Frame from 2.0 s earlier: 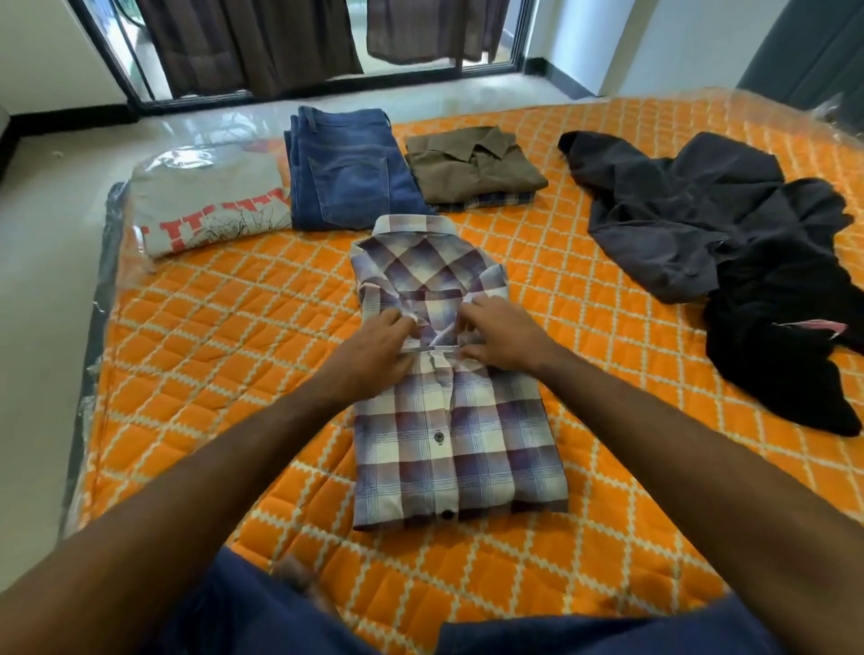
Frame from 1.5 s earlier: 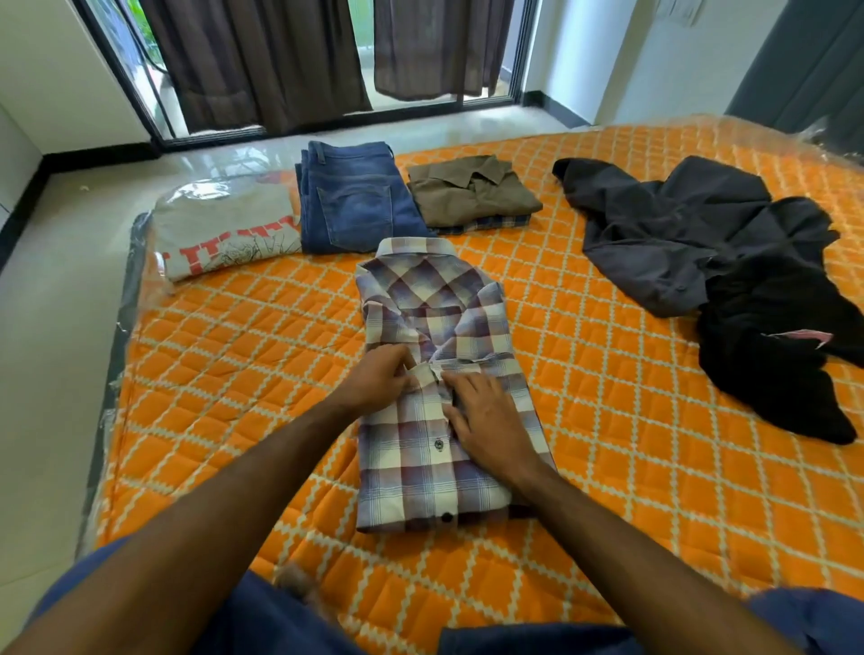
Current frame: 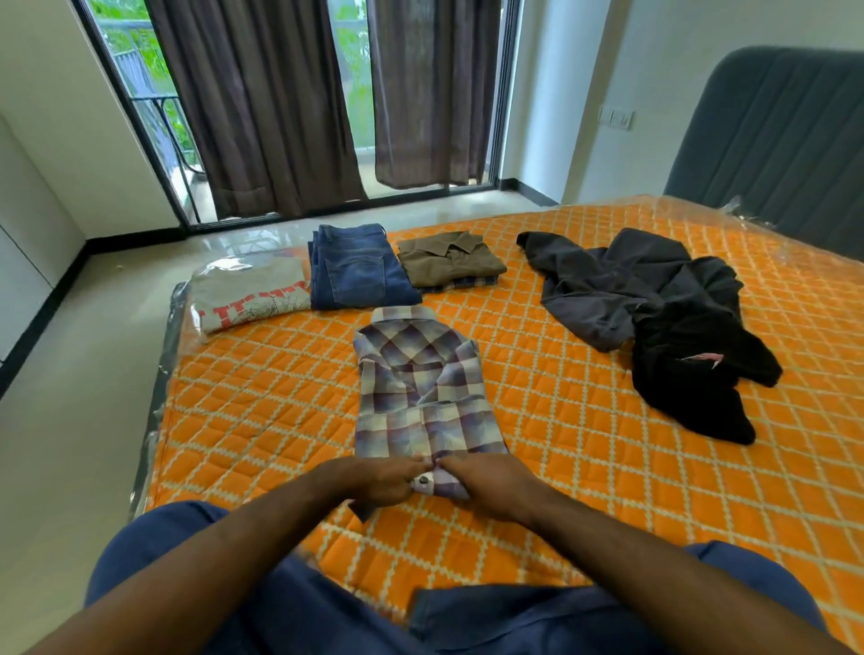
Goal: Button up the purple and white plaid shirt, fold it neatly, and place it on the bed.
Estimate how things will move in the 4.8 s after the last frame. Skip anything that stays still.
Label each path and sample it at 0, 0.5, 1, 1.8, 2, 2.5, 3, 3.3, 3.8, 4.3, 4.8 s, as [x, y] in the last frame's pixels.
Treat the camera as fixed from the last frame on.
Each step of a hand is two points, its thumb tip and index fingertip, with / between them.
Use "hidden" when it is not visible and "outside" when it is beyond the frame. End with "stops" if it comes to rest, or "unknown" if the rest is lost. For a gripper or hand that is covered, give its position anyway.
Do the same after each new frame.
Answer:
purple and white plaid shirt: [424, 402] [431, 408] [424, 396] [424, 396] [422, 373] [417, 397] [437, 425] [442, 424] [436, 424] [436, 423] [432, 417]
left hand: [416, 483]/[436, 468] [399, 393]/[398, 391] [391, 369]/[380, 347] [379, 360]/[383, 367] [397, 319]/[403, 323] [471, 355]/[466, 347] [393, 393]/[385, 395] [395, 395]/[374, 389] [469, 447]/[482, 417] [419, 421]/[404, 378] [390, 415]/[378, 398]
right hand: [450, 486]/[441, 460] [487, 408]/[463, 392] [448, 352]/[449, 333] [402, 382]/[423, 354] [412, 344]/[430, 334] [462, 362]/[443, 386] [482, 402]/[489, 400] [503, 399]/[500, 410] [485, 399]/[496, 392] [442, 429]/[461, 386] [467, 459]/[466, 425]

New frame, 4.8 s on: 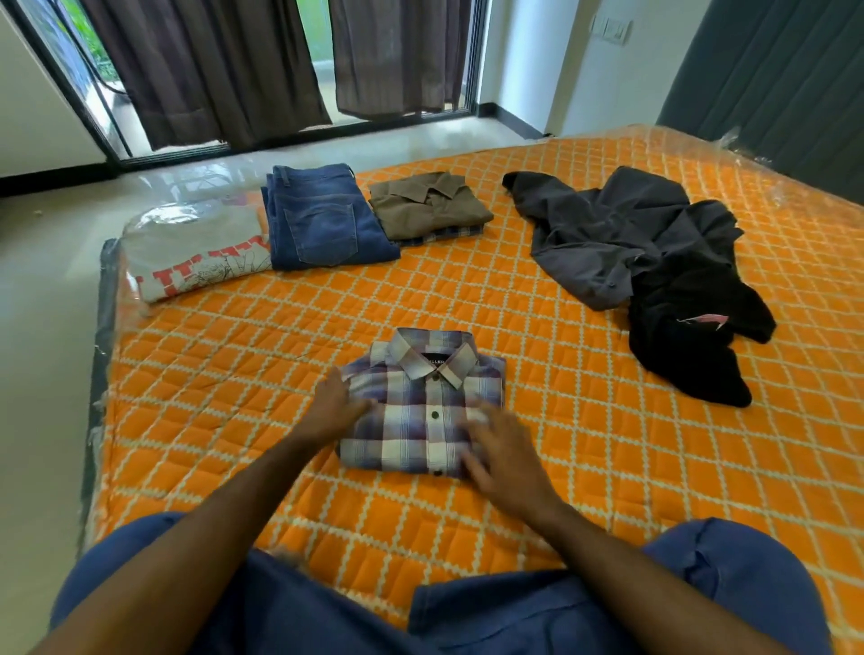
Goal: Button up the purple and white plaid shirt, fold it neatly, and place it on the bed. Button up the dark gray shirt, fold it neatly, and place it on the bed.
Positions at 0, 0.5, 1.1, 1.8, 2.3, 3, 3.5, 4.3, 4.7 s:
purple and white plaid shirt: [421, 405] [433, 414] [434, 186] [421, 192] stops
dark gray shirt: [614, 230] [614, 230] [614, 230] [614, 230] [614, 230] [603, 246] [617, 231] [539, 302] [533, 315]
left hand: [373, 400]/[358, 380] [396, 408]/[388, 391] [398, 194]/[397, 184] [420, 207]/[402, 191] [419, 214]/[402, 195] [536, 290]/[530, 274] [597, 287]/[588, 274] [537, 307]/[513, 314] [598, 194]/[636, 156]
right hand: [462, 449]/[460, 412] [470, 406]/[475, 403] [472, 190]/[469, 182] [432, 202]/[439, 185] [432, 204]/[438, 188] [608, 307]/[623, 296] [586, 306]/[580, 307] [608, 255]/[618, 234] [630, 166]/[588, 181]

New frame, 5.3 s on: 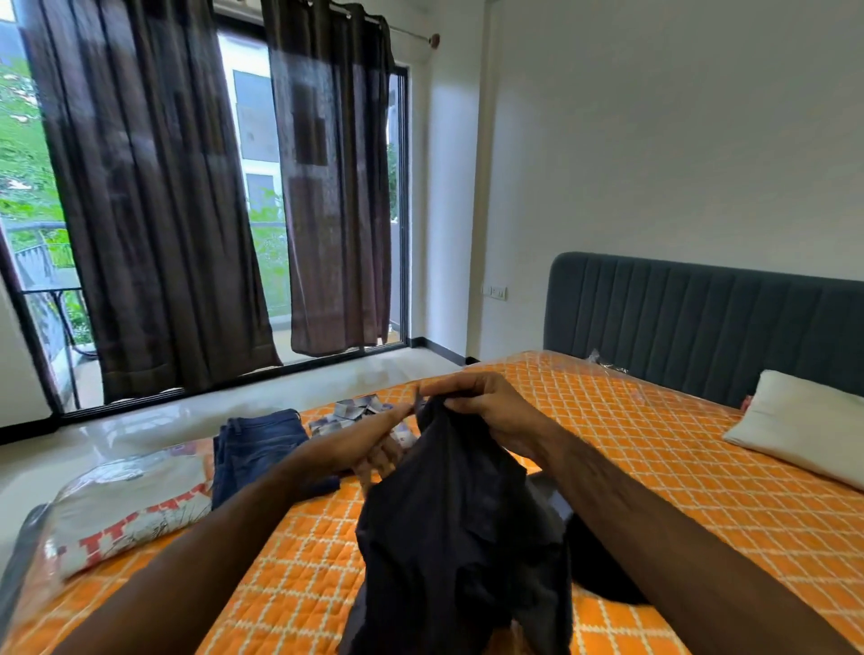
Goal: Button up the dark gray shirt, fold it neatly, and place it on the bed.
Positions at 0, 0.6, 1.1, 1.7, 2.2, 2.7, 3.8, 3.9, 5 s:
dark gray shirt: [456, 533] [428, 534] [393, 443] [352, 575] [340, 599] [350, 581] [409, 400] [400, 414] [384, 431]
left hand: [412, 400]/[415, 441] [387, 346]/[410, 345] [273, 273]/[295, 267] [291, 453]/[292, 427] [286, 493]/[294, 486] [287, 487]/[287, 476] [321, 248]/[320, 246] [312, 272]/[304, 269] [284, 285]/[279, 276]
right hand: [450, 407]/[426, 390] [438, 429]/[445, 381] [459, 327]/[465, 322] [503, 537]/[502, 517] [470, 501]/[466, 494] [472, 479]/[477, 477] [498, 207]/[486, 211] [492, 263]/[455, 270] [504, 254]/[475, 263]

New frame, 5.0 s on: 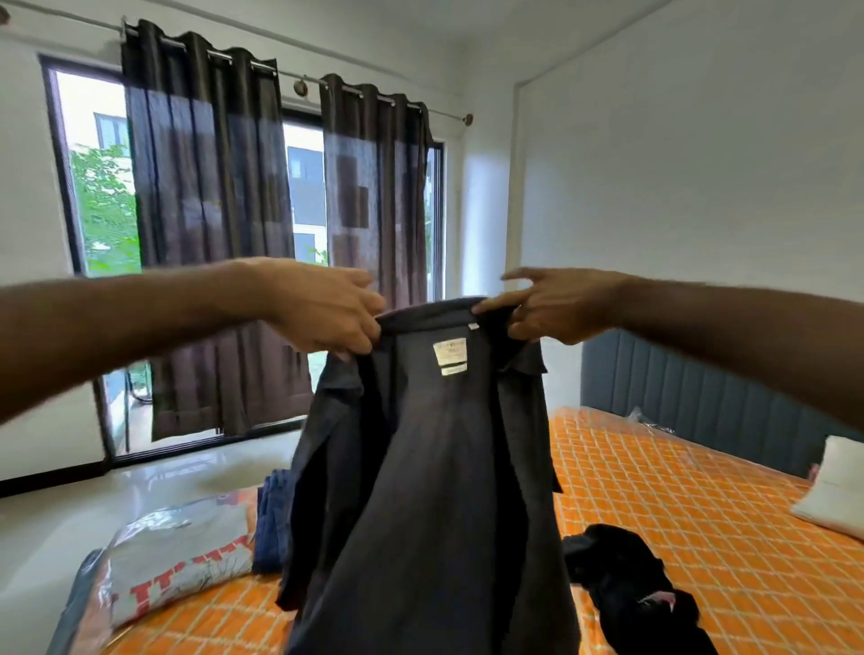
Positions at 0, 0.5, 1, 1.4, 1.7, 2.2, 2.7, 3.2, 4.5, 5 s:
dark gray shirt: [432, 493] [432, 476] [442, 454] [441, 455] [458, 444] [459, 437] [455, 445] [446, 552] [438, 648] [444, 654]
left hand: [354, 356]/[349, 347] [409, 299]/[388, 302] [415, 270]/[403, 273] [443, 278]/[430, 249] [427, 364]/[427, 353] [352, 312]/[357, 322] [311, 277]/[316, 290] [299, 456]/[307, 450] outside outside
right hand: [549, 326]/[521, 333] [482, 329]/[489, 332] [452, 292]/[462, 270] [441, 300]/[447, 291] [474, 273]/[471, 260] [542, 239]/[543, 227] [606, 247]/[554, 241] [487, 379]/[490, 369] outside outside

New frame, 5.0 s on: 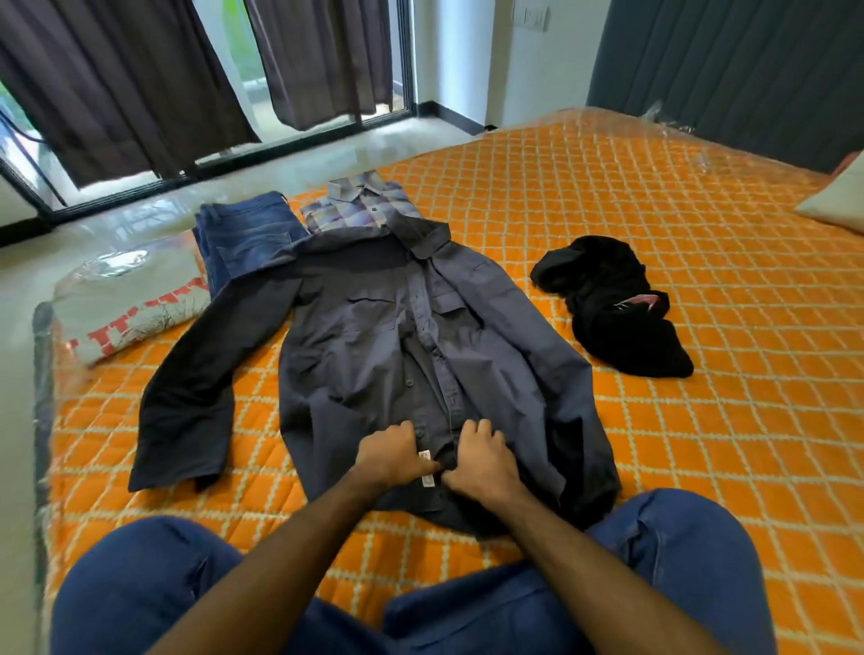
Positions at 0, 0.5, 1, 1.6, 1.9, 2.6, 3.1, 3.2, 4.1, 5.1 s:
dark gray shirt: [419, 362] [421, 373] [416, 388] [412, 383] stops
left hand: [444, 462]/[408, 440] [406, 517]/[416, 471] [421, 492]/[406, 497] [424, 471]/[406, 465] [418, 468]/[406, 466] [413, 468]/[410, 465] [415, 466]/[412, 463] [414, 464]/[412, 462] [413, 465]/[420, 461] [414, 463]/[409, 455]
right hand: [442, 472]/[467, 436] [474, 454]/[482, 458] [449, 492]/[450, 493] [453, 469]/[461, 482] [462, 471]/[458, 469] [436, 460]/[437, 467] [427, 464]/[428, 464] [426, 465]/[426, 463] [425, 464]/[431, 470] [430, 464]/[434, 465]

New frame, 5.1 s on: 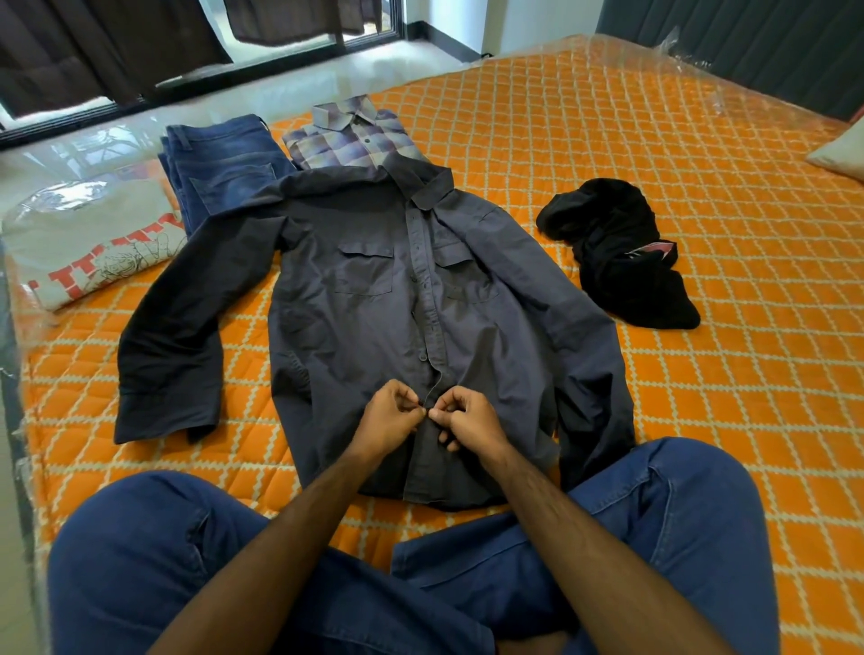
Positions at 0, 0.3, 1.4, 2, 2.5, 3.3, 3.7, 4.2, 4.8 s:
left hand: [417, 413]/[413, 405] [421, 413]/[417, 396] [422, 360]/[419, 354] [420, 357]/[419, 352] [422, 355]/[421, 351] [420, 353]/[415, 349] [419, 355]/[414, 341] [419, 349]/[410, 332] [413, 309]/[420, 305]
right hand: [434, 414]/[438, 415] [436, 407]/[434, 409] [439, 359]/[451, 356] [430, 348]/[435, 350] [438, 346]/[432, 347] [423, 356]/[429, 349] [427, 353]/[432, 352] [434, 350]/[436, 351] [418, 328]/[438, 322]

